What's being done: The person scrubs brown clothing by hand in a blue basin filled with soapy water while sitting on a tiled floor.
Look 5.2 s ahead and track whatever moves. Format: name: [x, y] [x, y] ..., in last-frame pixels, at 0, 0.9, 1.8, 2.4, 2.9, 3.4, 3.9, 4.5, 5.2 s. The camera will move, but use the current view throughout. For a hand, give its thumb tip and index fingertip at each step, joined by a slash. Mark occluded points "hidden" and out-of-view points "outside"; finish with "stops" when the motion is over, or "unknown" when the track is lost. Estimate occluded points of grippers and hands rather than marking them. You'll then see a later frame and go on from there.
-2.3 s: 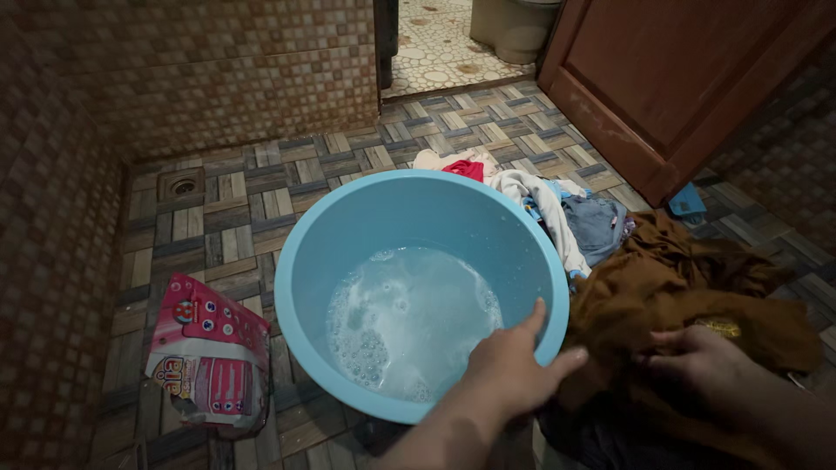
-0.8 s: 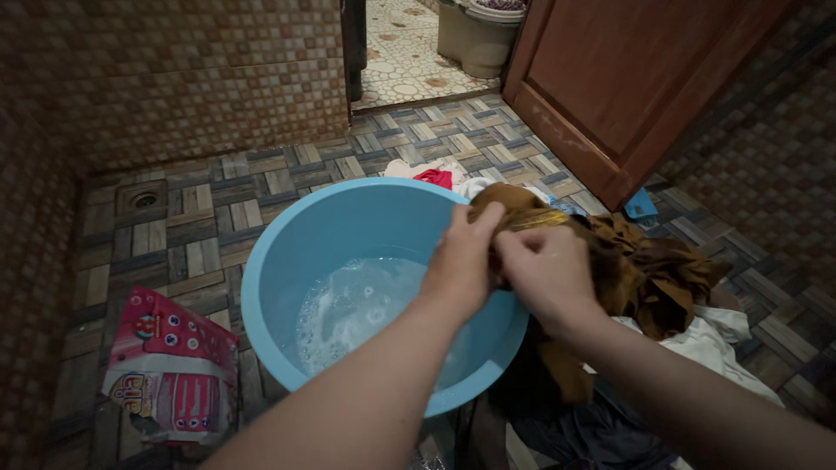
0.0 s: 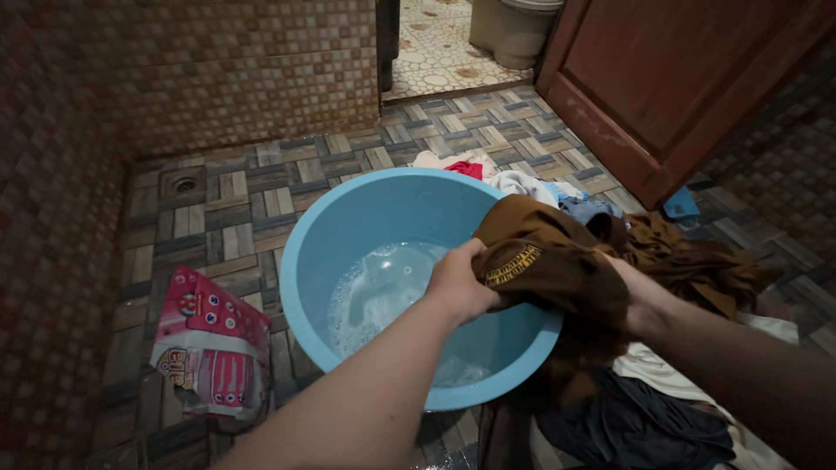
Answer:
brown garment with yellow emblem: [555, 268] [492, 241] [437, 273] [447, 263] [428, 283] [438, 291] [411, 312] [432, 331] [415, 335]
left hand: [513, 300]/[493, 260] [416, 235]/[411, 244] [378, 186]/[360, 212] [465, 328]/[439, 245] [436, 360]/[397, 318] [424, 331]/[416, 219] [412, 394]/[397, 311] [402, 349]/[394, 320] [425, 313]/[398, 287]
right hand: [578, 247]/[556, 258] [519, 154]/[508, 162] [426, 234]/[440, 203] [459, 343]/[462, 325] [467, 236]/[468, 183] [429, 312]/[430, 306] [421, 339]/[407, 284] [439, 379]/[416, 353] [416, 278]/[413, 261]

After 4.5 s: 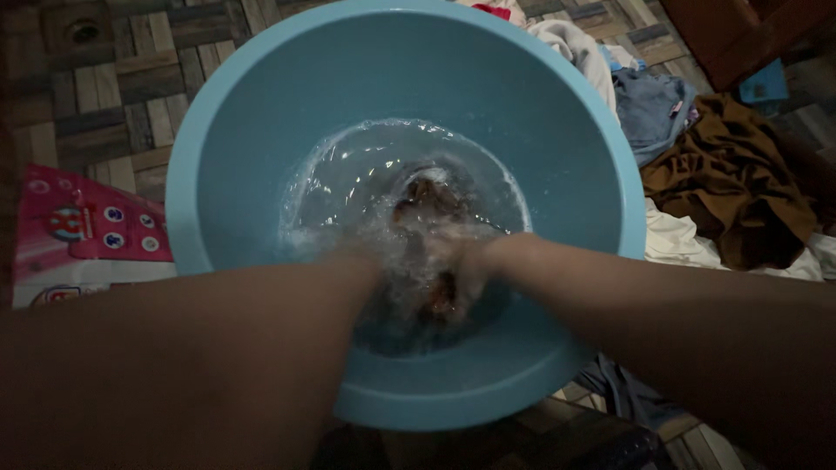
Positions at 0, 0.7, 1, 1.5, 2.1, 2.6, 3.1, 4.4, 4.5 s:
brown garment with yellow emblem: [428, 248] [408, 258] [402, 240] [424, 247] [409, 213] [370, 207] stops
brown collared shirt: [734, 180] [734, 180] [734, 180] [734, 180] [734, 180] [734, 180] [724, 176] [787, 156] [745, 151]
left hand: [391, 274]/[382, 237] [422, 246]/[385, 204] [396, 316]/[369, 233] [374, 232]/[350, 188] [408, 283]/[411, 233] [618, 162]/[541, 49] [585, 168]/[560, 55] [694, 108]/[657, 15] [622, 81]/[595, 54]
right hand: [437, 323]/[408, 284] [410, 195]/[407, 168] [413, 287]/[416, 191] [444, 197]/[460, 171] [451, 250]/[423, 243] [681, 153]/[667, 159] [683, 242]/[687, 226] [728, 19]/[717, 29] outside

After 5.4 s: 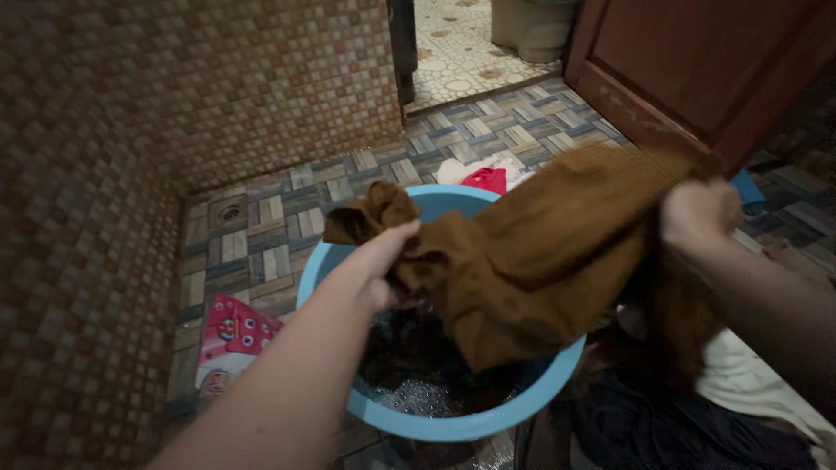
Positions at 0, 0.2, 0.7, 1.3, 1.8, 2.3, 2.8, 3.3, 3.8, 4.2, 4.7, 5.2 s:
brown collared shirt: [549, 255] [529, 240] [488, 254] [502, 274] [459, 303] [435, 324] [445, 317] [460, 303] [448, 331] [436, 344] [454, 332] [447, 317]
left hand: [419, 221]/[437, 237] [428, 163]/[468, 204] [376, 233]/[380, 229] [414, 330]/[368, 241] [436, 409]/[437, 303] [422, 424]/[431, 312] [433, 383]/[429, 310] [419, 378]/[426, 342] [412, 355]/[419, 305] [438, 353]/[414, 300] [427, 397]/[427, 362] [424, 349]/[427, 321]
right hand: [635, 217]/[659, 180] [542, 212]/[539, 173] [492, 205]/[522, 152] [459, 313]/[439, 293] [434, 374]/[438, 355] [439, 391]/[427, 286] [432, 388]/[432, 292] [458, 376]/[479, 346] [462, 323]/[444, 306] [481, 352]/[444, 291] [469, 377]/[478, 349] [486, 348]/[474, 324]

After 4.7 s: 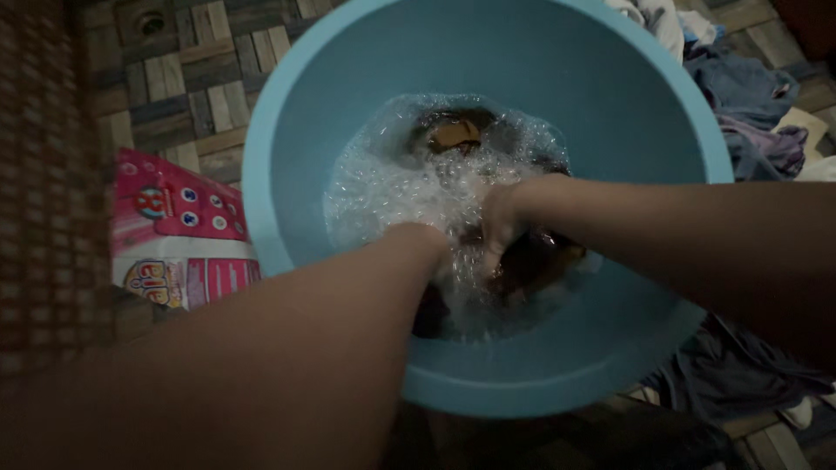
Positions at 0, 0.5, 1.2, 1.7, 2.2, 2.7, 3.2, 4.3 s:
brown collared shirt: [483, 222] [469, 200] [478, 240] [473, 249] [470, 242] [467, 236] [500, 224] [482, 236]
left hand: [443, 294]/[441, 252] [438, 238]/[442, 204] [502, 195]/[459, 137] [435, 270]/[438, 229] [433, 268]/[428, 223] [422, 211]/[413, 189] [498, 202]/[472, 130] [456, 230]/[420, 198]
right hand: [494, 274]/[503, 240] [510, 237]/[496, 209] [479, 304]/[427, 251] [486, 291]/[476, 203] [498, 270]/[472, 244] [487, 213]/[479, 193] [578, 142]/[553, 142] [509, 209]/[518, 213]

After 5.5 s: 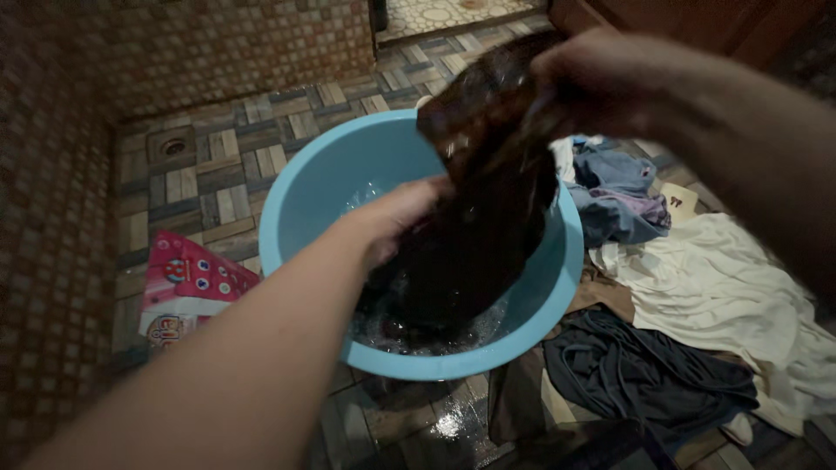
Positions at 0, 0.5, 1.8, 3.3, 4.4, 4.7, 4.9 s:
brown collared shirt: [477, 202] [458, 217] [446, 268] [457, 227] [454, 285] [445, 252] [413, 219]
left hand: [454, 193]/[451, 186] [429, 135]/[440, 146] [436, 231]/[454, 176] [445, 158]/[440, 163] [448, 174]/[475, 179] [427, 137]/[456, 150] [378, 92]/[405, 119]
right hand: [535, 80]/[530, 68] [474, 103]/[454, 89] [438, 233]/[448, 218] [489, 171]/[488, 183] [435, 153]/[454, 191] [445, 156]/[464, 176] [440, 236]/[469, 200]

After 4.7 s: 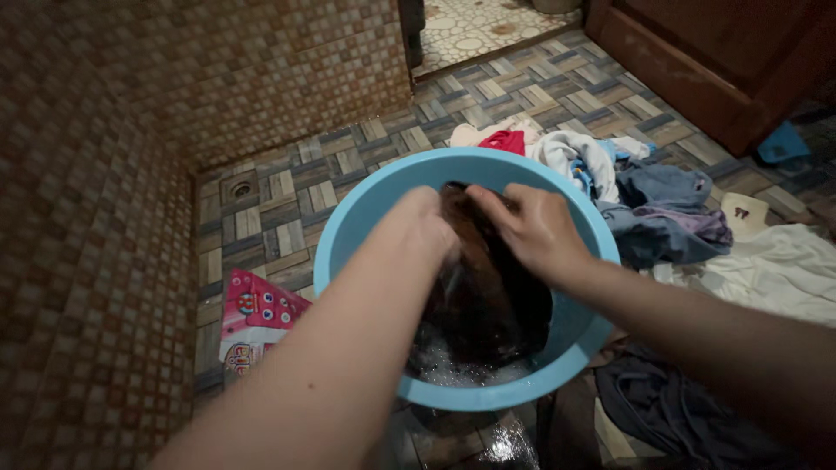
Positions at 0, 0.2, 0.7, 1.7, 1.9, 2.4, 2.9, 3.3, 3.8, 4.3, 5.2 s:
brown collared shirt: [483, 287] [450, 255] [439, 222] [473, 275] [477, 288] [480, 287] [471, 289] [478, 232] [462, 306] [489, 270] [465, 224]
left hand: [461, 174]/[490, 184] [411, 140]/[439, 161] [373, 96]/[391, 138] [448, 327]/[423, 296] [450, 335]/[430, 310] [451, 337]/[437, 321] [443, 275]/[424, 264] [442, 185]/[443, 187] [423, 196]/[452, 214] [463, 178]/[499, 194] [388, 96]/[404, 139]
right hand: [477, 196]/[499, 212] [478, 270]/[506, 234] [506, 181]/[507, 191] [481, 302]/[493, 267] [481, 300]/[498, 275] [511, 320]/[518, 316] [499, 290]/[505, 285] [508, 178]/[502, 187] [411, 202]/[432, 228] [447, 174]/[458, 197] [532, 221]/[527, 217]

